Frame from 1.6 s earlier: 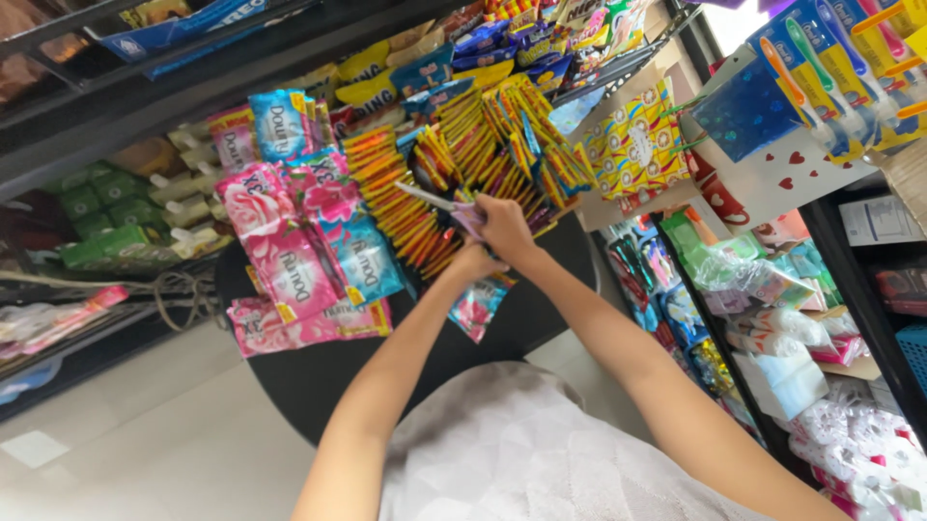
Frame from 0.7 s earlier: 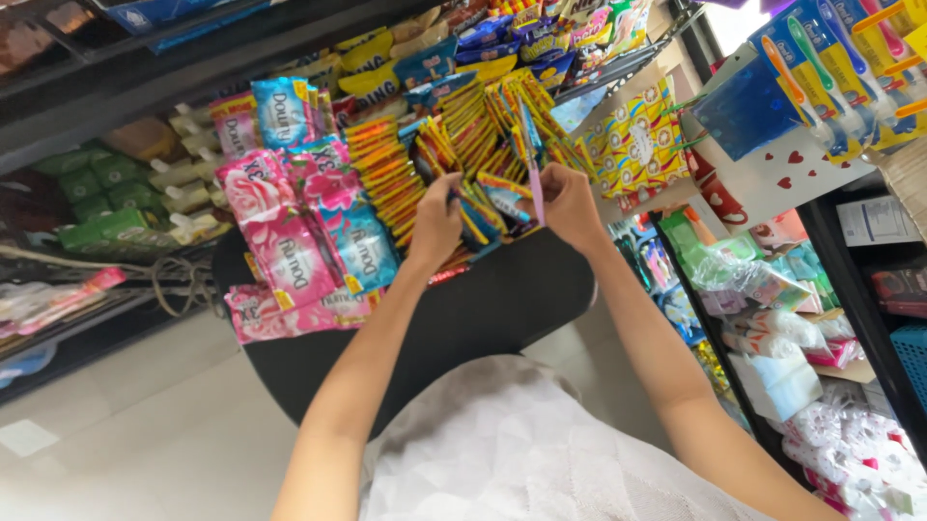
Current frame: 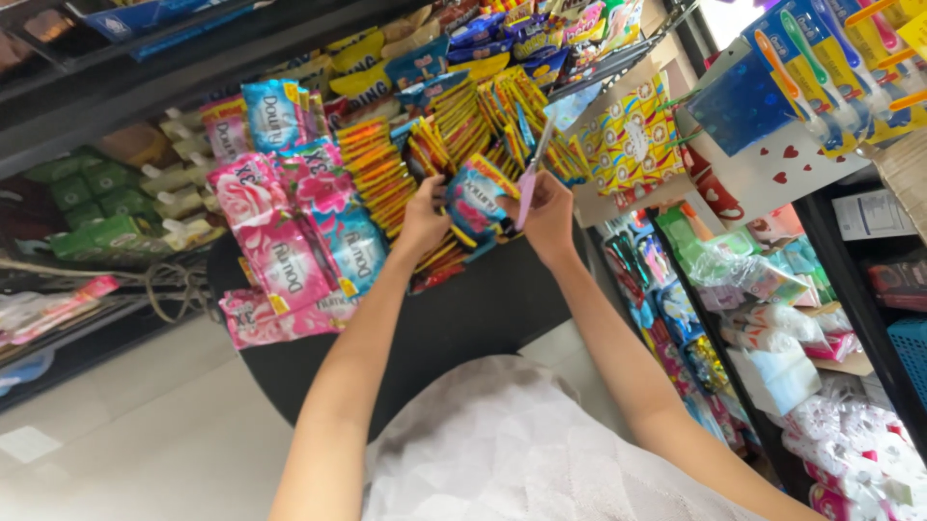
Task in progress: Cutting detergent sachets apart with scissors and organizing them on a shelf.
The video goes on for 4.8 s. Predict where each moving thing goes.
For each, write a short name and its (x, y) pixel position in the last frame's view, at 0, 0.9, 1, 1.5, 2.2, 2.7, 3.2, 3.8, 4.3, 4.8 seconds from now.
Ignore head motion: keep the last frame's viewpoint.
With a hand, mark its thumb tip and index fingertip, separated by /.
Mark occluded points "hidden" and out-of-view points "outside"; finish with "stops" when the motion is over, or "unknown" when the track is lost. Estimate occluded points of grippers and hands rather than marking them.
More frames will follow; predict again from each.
lilac-handled scissors: (530, 177) (464, 213) (465, 211) (507, 203) (480, 219) (525, 214) (417, 306) (407, 338) (400, 340) (387, 343)
blue floral Downy sachet: (479, 198) (477, 208) (477, 209) (476, 214) (459, 206) (480, 214) (457, 215) stops
left hand: (449, 213)/(443, 176) (465, 220)/(456, 214) (457, 217)/(450, 218) (449, 207)/(449, 204) (465, 205)/(455, 181) (476, 220)/(471, 198) (312, 320)/(286, 305) (240, 293)/(224, 268) (250, 292)/(240, 283) (247, 294)/(245, 284)
right hand: (500, 200)/(520, 194) (466, 222)/(478, 222) (467, 224)/(483, 228) (494, 227)/(506, 225) (479, 225)/(486, 240) (504, 233)/(512, 235) (445, 310)/(436, 299) (433, 339)/(422, 331) (424, 329)/(427, 331) (284, 343)/(265, 331)

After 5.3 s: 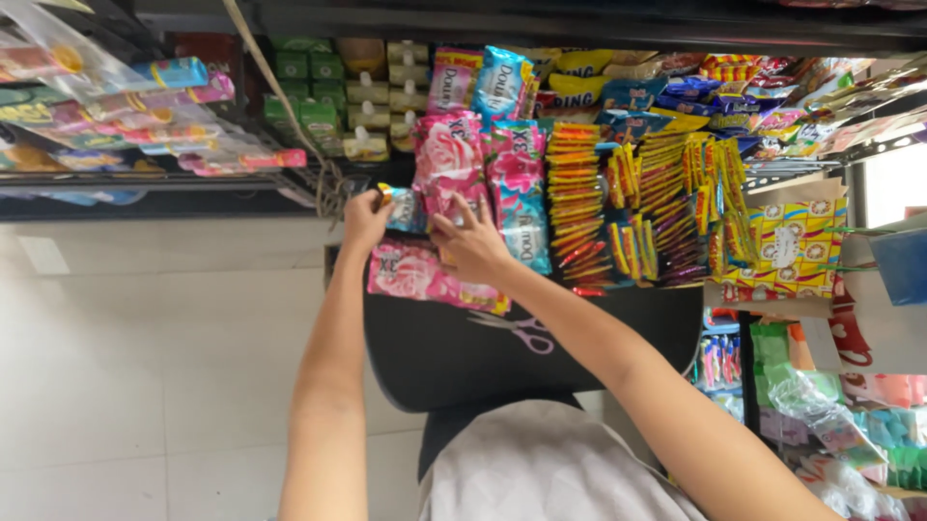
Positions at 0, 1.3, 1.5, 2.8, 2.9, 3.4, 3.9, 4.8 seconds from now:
lilac-handled scissors: (516, 327) (516, 327) (516, 327) (516, 327) (516, 327) (516, 327) (516, 327) (584, 361)
strip of blue Downy sachets: (403, 208) (404, 230) (438, 241) (509, 329) (497, 292) (478, 259) (479, 275) (487, 288)
left hand: (392, 205)/(383, 205) (377, 245)/(378, 235) (430, 264)/(420, 241) (527, 357)/(508, 323) (507, 339)/(493, 311) (489, 296)/(476, 279) (467, 319)/(480, 315) (495, 313)/(486, 273)
right hand: (442, 269)/(433, 237) (436, 251)/(430, 205) (435, 241)/(418, 207) (501, 297)/(500, 262) (494, 279)/(495, 255) (496, 337)/(512, 313) (514, 327)/(508, 329) (583, 395)/(584, 384)

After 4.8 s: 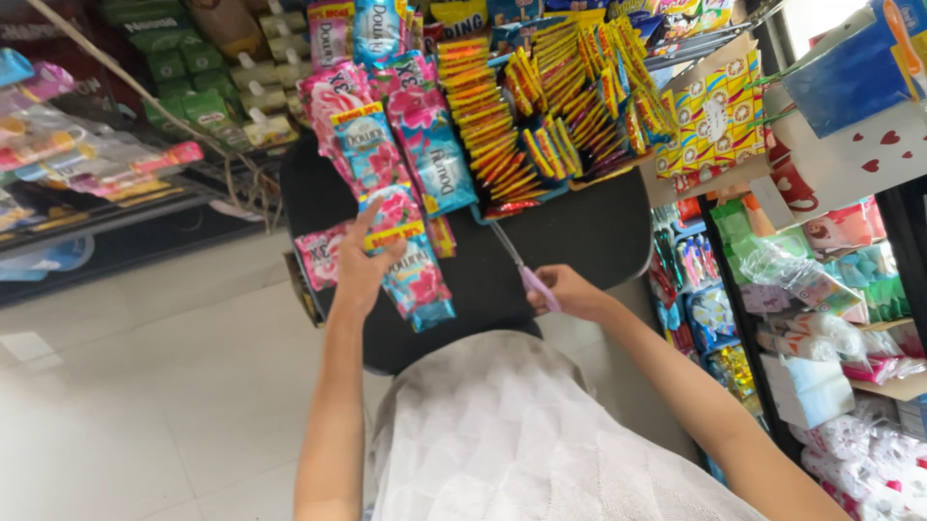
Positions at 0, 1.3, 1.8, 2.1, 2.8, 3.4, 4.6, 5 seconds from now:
lilac-handled scissors: (524, 272) (543, 285) (552, 280) (549, 282) (550, 283) (547, 283) stops
strip of blue Downy sachets: (394, 220) (440, 290) (446, 286) (445, 289) (448, 291) (449, 293) (469, 295) (468, 296)
left hand: (407, 242)/(389, 206) (462, 317)/(421, 222) (467, 313)/(417, 210) (465, 319)/(418, 215) (467, 320)/(416, 209) (468, 321)/(413, 206) (484, 306)/(467, 229) (486, 307)/(469, 232)
right hand: (530, 303)/(531, 294) (581, 313)/(564, 301) (591, 314)/(576, 295) (592, 316)/(577, 295) (596, 318)/(583, 294) (589, 318)/(582, 295) (592, 322)/(575, 302) (585, 323)/(572, 302)

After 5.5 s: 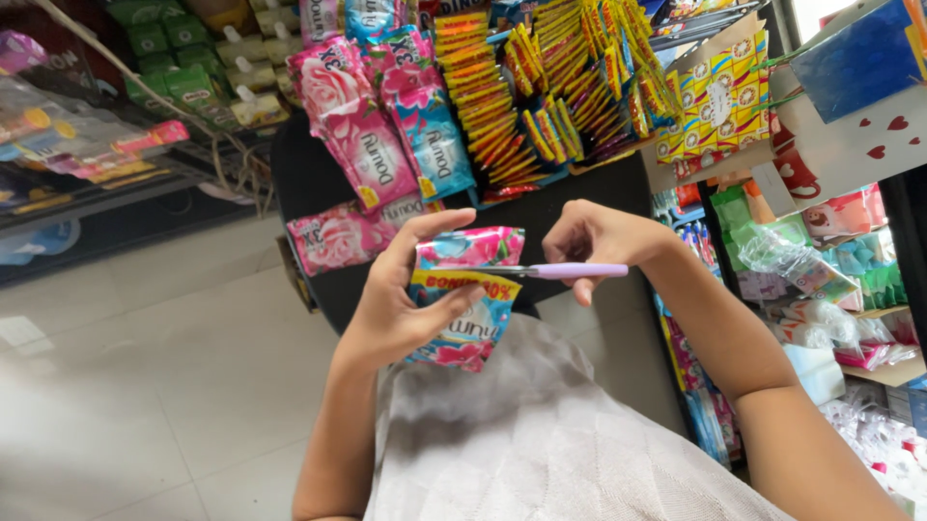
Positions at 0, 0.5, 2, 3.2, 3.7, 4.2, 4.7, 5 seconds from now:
lilac-handled scissors: (539, 271) (529, 274) (524, 254) (523, 211) stops
strip of blue Downy sachets: (466, 281) (475, 261) (404, 291) stops
blue floral Downy sachet: hidden hidden (437, 281) (560, 187) (588, 87) (572, 116) (564, 125) (572, 103)
joined pair of blue Downy sachets: hidden hidden (442, 208) (510, 168) (510, 211) (566, 152) stops
left hand: (479, 293)/(465, 215) (491, 293)/(477, 229) (451, 240)/(443, 199) (480, 193)/(477, 198) (512, 262)/(498, 254) (560, 141)/(557, 85) (550, 146)/(548, 91) (566, 148)/(544, 104)
right hand: (580, 309)/(579, 282) (575, 309)/(566, 285) (548, 285)/(554, 270) (561, 193)/(546, 173) (586, 101)/(588, 96) (564, 148)/(567, 135) (567, 158)/(566, 140) (578, 126)/(582, 109)

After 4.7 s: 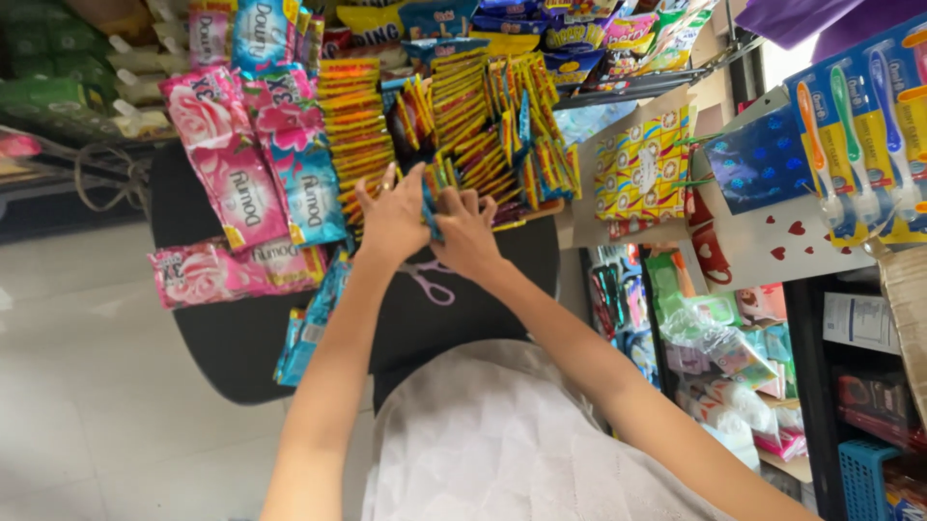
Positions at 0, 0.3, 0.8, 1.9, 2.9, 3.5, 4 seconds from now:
blue floral Downy sachet: (430, 205) (438, 184) (440, 178) (419, 191) stops
left hand: (420, 223)/(419, 166) (441, 225)/(419, 178) (440, 218)/(430, 156) (452, 130)/(436, 120) (449, 154)/(434, 164) (449, 145)/(445, 156) (452, 164)/(444, 169)
right hand: (439, 237)/(439, 218) (443, 209)/(450, 192) (441, 214)/(451, 214) (398, 92)/(393, 61) (445, 136)/(451, 136) (437, 227)/(431, 230) (437, 231)/(434, 229)

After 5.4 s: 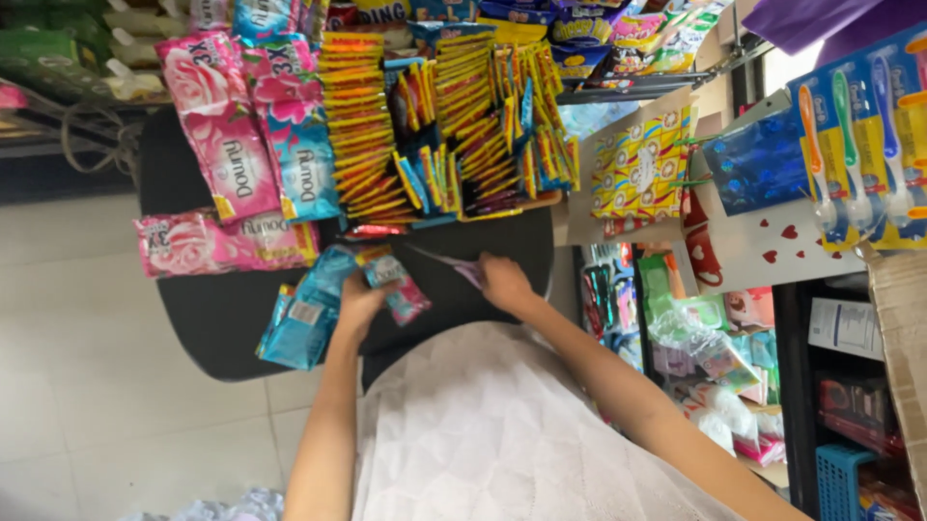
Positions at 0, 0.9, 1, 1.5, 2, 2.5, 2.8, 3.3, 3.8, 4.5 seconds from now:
lilac-handled scissors: (461, 266) (559, 361) (558, 363) (560, 364) (566, 352) (589, 338) (592, 333) (599, 319) (610, 350) (605, 350)
joined pair of blue Downy sachets: (394, 285) (452, 335) (462, 342) (483, 341) (496, 341) (516, 343) (517, 344) (526, 348) (545, 374) (539, 373)
left hand: (395, 278)/(386, 272) (467, 333)/(448, 267) (475, 347)/(448, 248) (496, 356)/(493, 240) (512, 347)/(532, 250) (537, 355)/(577, 257) (540, 353)/(587, 250) (542, 354)/(605, 244) (563, 387)/(631, 277) (565, 390)/(616, 314)
right hand: (484, 276)/(484, 271) (586, 398)/(563, 381) (588, 403)/(563, 384) (595, 415)/(557, 383) (594, 405)/(571, 375) (614, 401)/(600, 369) (622, 398)/(601, 359) (632, 385)/(618, 350) (665, 430)/(612, 373) (652, 427)/(627, 379)

